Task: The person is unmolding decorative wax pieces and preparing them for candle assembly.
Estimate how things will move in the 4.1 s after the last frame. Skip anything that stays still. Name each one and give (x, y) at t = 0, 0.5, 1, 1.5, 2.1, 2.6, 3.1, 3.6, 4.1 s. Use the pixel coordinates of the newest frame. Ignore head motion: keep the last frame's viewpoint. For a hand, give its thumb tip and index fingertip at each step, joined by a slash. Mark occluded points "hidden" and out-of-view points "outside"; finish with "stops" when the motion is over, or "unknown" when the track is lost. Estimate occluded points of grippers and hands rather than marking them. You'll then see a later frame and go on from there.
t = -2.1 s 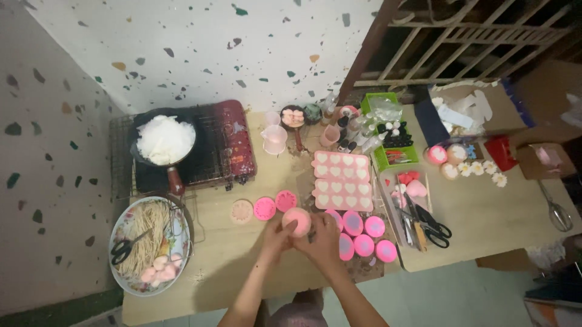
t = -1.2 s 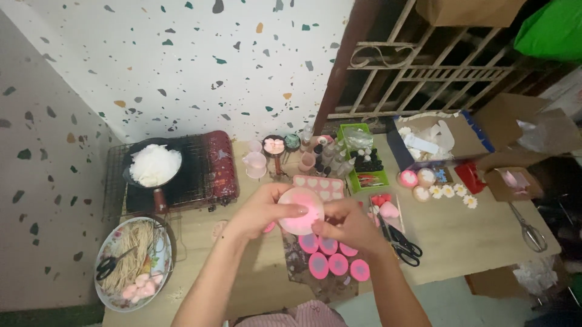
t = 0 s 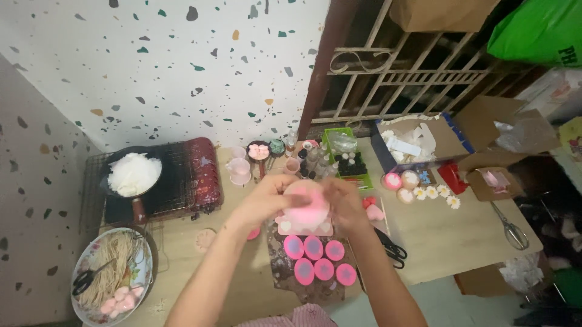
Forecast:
pink wax flower: (306, 203) (308, 207) (311, 200) (311, 207) (302, 208) (303, 215) (307, 199) (317, 203) (326, 210)
left hand: (308, 209)/(314, 199) (308, 213)/(318, 192) (312, 206)/(319, 192) (308, 200)/(320, 190) (301, 204)/(313, 198) (298, 205)/(309, 202) (303, 201)/(302, 191) (296, 195)/(305, 194) (297, 203)/(305, 204)
right hand: (327, 194)/(321, 197) (317, 214)/(315, 216) (322, 207)/(320, 208) (324, 215)/(317, 209) (322, 214)/(318, 217) (320, 231)/(319, 233) (315, 211)/(330, 183) (304, 223)/(340, 179) (301, 231)/(337, 188)

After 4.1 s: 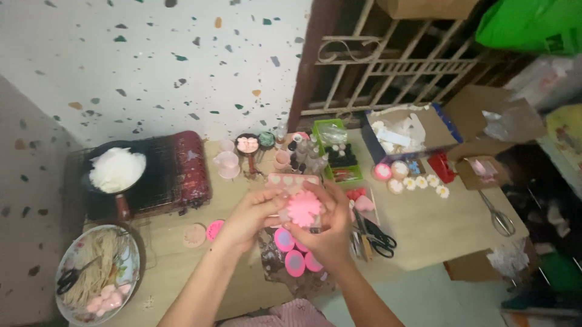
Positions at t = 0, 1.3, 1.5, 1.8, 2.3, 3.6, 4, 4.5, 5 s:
beige silicone flower mold: (298, 208) (278, 214) (293, 211) (302, 215) (209, 240) outside outside (139, 254) (190, 241)
pink wax flower: (304, 208) (385, 175) (383, 176) (383, 193) (363, 203) (346, 209) stops
left hand: (283, 198)/(292, 199) (264, 210)/(271, 213) (275, 209)/(280, 208) (284, 215)/(290, 211) (194, 248)/(199, 241) outside outside (112, 262)/(126, 253) (172, 240)/(185, 230)
right hand: (287, 227)/(324, 182) (380, 185)/(355, 174) (377, 184)/(355, 177) (380, 194)/(378, 193) (358, 207)/(364, 202) (165, 299)/(162, 298) (159, 299)/(159, 296) (171, 259)/(164, 252) (201, 254)/(221, 227)

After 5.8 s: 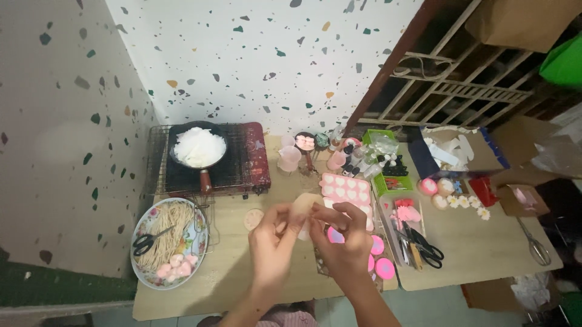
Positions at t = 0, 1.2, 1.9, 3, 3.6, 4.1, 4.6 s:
beige silicone flower mold: (306, 213) (303, 214) (306, 216) (302, 228) (310, 222) (313, 233) (324, 243)
left hand: (300, 216)/(299, 208) (289, 207)/(290, 204) (305, 222)/(292, 202) (301, 228)/(291, 208) (300, 228)/(298, 211) (308, 240)/(306, 227) (315, 241)/(313, 230)
right hand: (312, 222)/(338, 206) (318, 220)/(317, 213) (315, 227)/(315, 217) (313, 236)/(317, 218) (315, 231)/(321, 220) (315, 239)/(323, 234) (354, 253)/(358, 246)

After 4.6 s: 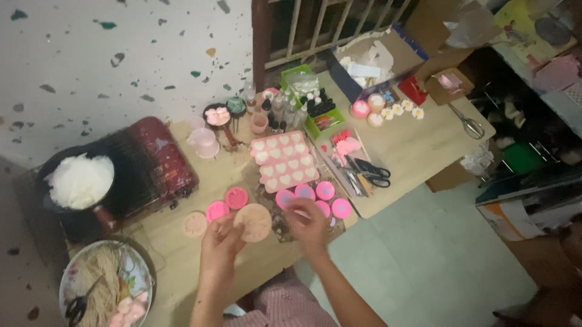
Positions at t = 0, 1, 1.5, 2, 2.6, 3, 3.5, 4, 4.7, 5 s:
beige silicone flower mold: (253, 223) (286, 151) (274, 160) (281, 167) (287, 170) (284, 171) (286, 176) (280, 179) (233, 212) (208, 244)
long wooden skewer: hidden hidden (403, 149) (375, 186) (382, 182) (338, 207) (304, 177) (273, 150) (301, 166) (311, 181)
left hand: (240, 226)/(237, 214) (269, 157)/(276, 148) (264, 164)/(261, 150) (273, 164)/(271, 156) (279, 168)/(273, 156) (277, 169)/(272, 160) (270, 167)/(270, 161) (273, 171)/(270, 161) (221, 218)/(220, 214) (206, 250)/(204, 247)
right hand: (291, 214)/(294, 205) (362, 233)/(364, 231) (375, 198)/(373, 196) (300, 172)/(305, 166) (306, 177)/(314, 175) (294, 178)/(297, 178) (313, 168)/(305, 162) (285, 177)/(289, 166) (285, 193)/(284, 187) (312, 210)/(311, 204)

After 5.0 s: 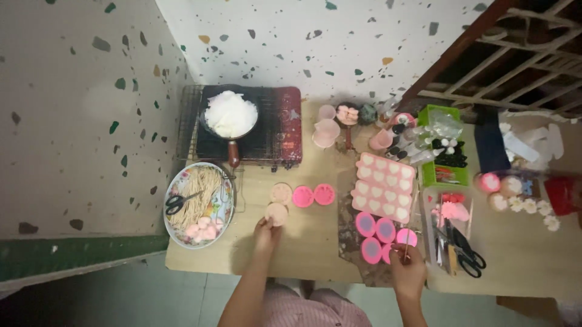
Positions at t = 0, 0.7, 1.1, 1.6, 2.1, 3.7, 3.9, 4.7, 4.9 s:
beige silicone flower mold: (276, 214) (279, 219) (278, 217) (279, 218) (278, 213) (281, 202) stops
long wooden skewer: (409, 225) (394, 226) (396, 234) (393, 236) (401, 246) hidden hidden hidden hidden
round mold with white wax: (511, 186) (511, 186) (511, 186) (511, 186) (511, 186) (511, 186) (516, 169) (521, 198) (509, 199)
left hand: (272, 217)/(271, 214) (275, 222)/(273, 213) (276, 222)/(276, 217) (280, 228)/(274, 211) (287, 223)/(269, 205) unknown
right hand: (393, 252)/(396, 246) (381, 256)/(385, 250) (383, 262)/(387, 259) (379, 265)/(382, 262) (385, 273)/(390, 272) (485, 179)/(513, 164) (500, 174)/(519, 170) (538, 202)/(516, 199) (531, 203)/(508, 200)

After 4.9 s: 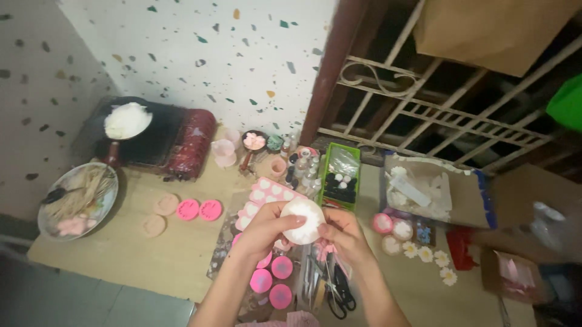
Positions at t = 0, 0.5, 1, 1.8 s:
round mold with white wax: (302, 222) (266, 227) (187, 227) (38, 263)
left hand: (302, 219)/(309, 214) (262, 229)/(269, 223) (174, 231)/(180, 224) (33, 261)/(44, 260)
right hand: (323, 229)/(315, 226) (283, 226)/(278, 229) (198, 221)/(209, 227) (186, 202)/(193, 197)

